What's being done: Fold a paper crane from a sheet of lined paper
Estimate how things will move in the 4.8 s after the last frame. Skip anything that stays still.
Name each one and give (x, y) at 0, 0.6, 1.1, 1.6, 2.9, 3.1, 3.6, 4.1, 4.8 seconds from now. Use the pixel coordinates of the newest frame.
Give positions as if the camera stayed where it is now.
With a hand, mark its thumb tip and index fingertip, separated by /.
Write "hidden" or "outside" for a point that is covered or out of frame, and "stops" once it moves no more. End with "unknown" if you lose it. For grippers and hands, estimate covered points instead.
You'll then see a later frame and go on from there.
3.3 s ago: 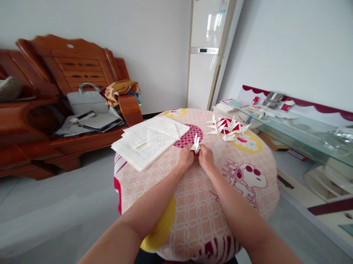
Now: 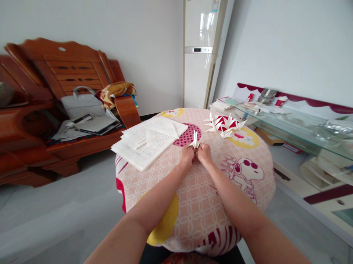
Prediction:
white paper crane: (195, 142) (196, 143) (198, 147) (195, 152) stops
left hand: (194, 148)/(194, 150) (194, 149)/(196, 148) (198, 153)/(196, 140) (192, 148)/(190, 145) (192, 142)/(191, 143) (195, 147)/(194, 149) stops
right hand: (199, 147)/(194, 150) (201, 147)/(197, 150) (204, 148)/(201, 146) (203, 155)/(197, 151) (198, 149)/(197, 151) stops

